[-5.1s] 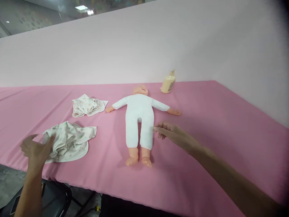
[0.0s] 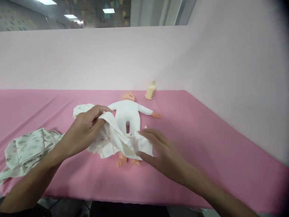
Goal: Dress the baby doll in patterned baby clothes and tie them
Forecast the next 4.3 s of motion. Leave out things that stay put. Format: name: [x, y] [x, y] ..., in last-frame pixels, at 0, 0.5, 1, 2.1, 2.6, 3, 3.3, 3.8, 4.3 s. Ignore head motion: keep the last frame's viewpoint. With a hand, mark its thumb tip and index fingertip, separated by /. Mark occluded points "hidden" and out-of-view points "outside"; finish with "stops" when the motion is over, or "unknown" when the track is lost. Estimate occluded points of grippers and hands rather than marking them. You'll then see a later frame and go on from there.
white baby shirt with pale yellow print: [120, 140] [130, 143] [132, 141] [130, 156] [122, 175] [101, 150] [115, 129] [119, 130] [122, 130]
left hand: [106, 117]/[111, 112] [87, 129]/[95, 123] [94, 128]/[99, 122] unknown
right hand: [140, 149]/[138, 136] [151, 127]/[159, 134] [170, 116]/[175, 124] [174, 139]/[176, 143] [186, 154]/[191, 153] [139, 105]/[140, 106] [128, 102]/[129, 102] [131, 106]/[134, 107] [135, 105]/[138, 107]

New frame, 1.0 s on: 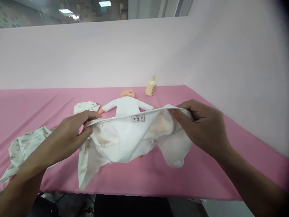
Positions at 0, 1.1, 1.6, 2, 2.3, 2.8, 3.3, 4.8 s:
baby doll with white cloth body: [128, 108] [128, 108] [128, 108] [128, 108] [128, 108] [128, 108] [128, 108] [127, 96]
white baby shirt with pale yellow print: [133, 136] [132, 151] [124, 168] [103, 145] [116, 126] [120, 127] [123, 127] [122, 125]
right hand: [171, 110]/[176, 118] [175, 133]/[177, 137] [188, 146]/[192, 145] [140, 100]/[141, 102] [128, 99]/[129, 99] [131, 103]/[135, 104] [136, 101]/[139, 103] [136, 100]/[132, 106]

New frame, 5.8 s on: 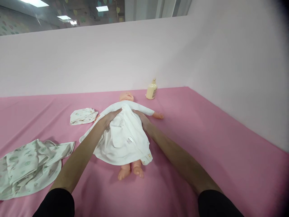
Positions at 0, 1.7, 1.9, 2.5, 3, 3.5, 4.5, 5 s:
baby doll with white cloth body: [126, 107] [151, 98] [150, 98] [149, 99] [147, 100] stops
white baby shirt with pale yellow print: [121, 138] [110, 143] [113, 144] [115, 140] [117, 138] [118, 132] hidden hidden
left hand: [123, 108]/[125, 115] [131, 135]/[132, 136] [126, 130]/[130, 128] unknown
right hand: [133, 111]/[131, 112] [161, 91]/[154, 92] [161, 91]/[154, 92] [160, 91]/[153, 92] [157, 92]/[150, 93] [155, 93]/[148, 94] stops

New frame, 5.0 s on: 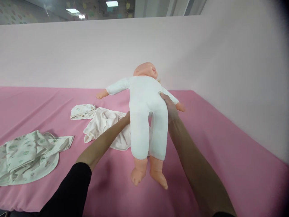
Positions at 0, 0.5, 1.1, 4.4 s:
baby doll with white cloth body: [148, 101] [145, 103] [125, 113] [123, 123]
white baby shirt with pale yellow print: hidden [117, 129] [103, 135] [101, 134]
right hand: [160, 92]/[151, 92] [155, 94]/[148, 94] [133, 106]/[129, 107] [99, 114]/[97, 104]

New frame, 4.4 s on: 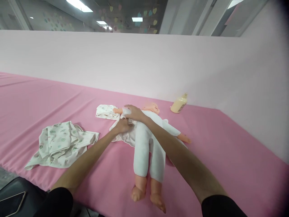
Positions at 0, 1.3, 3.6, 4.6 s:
white baby shirt with pale yellow print: [126, 135] [125, 127] [131, 121] [135, 121]
left hand: [132, 125]/[130, 123] [126, 110]/[124, 109] [132, 106]/[131, 106] [142, 108]/[143, 107]
right hand: [126, 116]/[124, 106] [132, 114]/[128, 109] unknown

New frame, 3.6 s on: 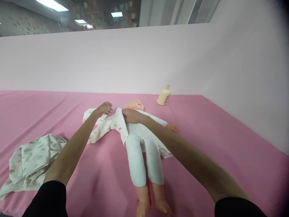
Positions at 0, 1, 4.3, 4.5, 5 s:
white baby shirt with pale yellow print: [115, 124] [119, 122] [157, 134] [156, 134] [155, 134]
left hand: [115, 108]/[114, 107] [126, 107]/[128, 106] [165, 114]/[165, 109] stops

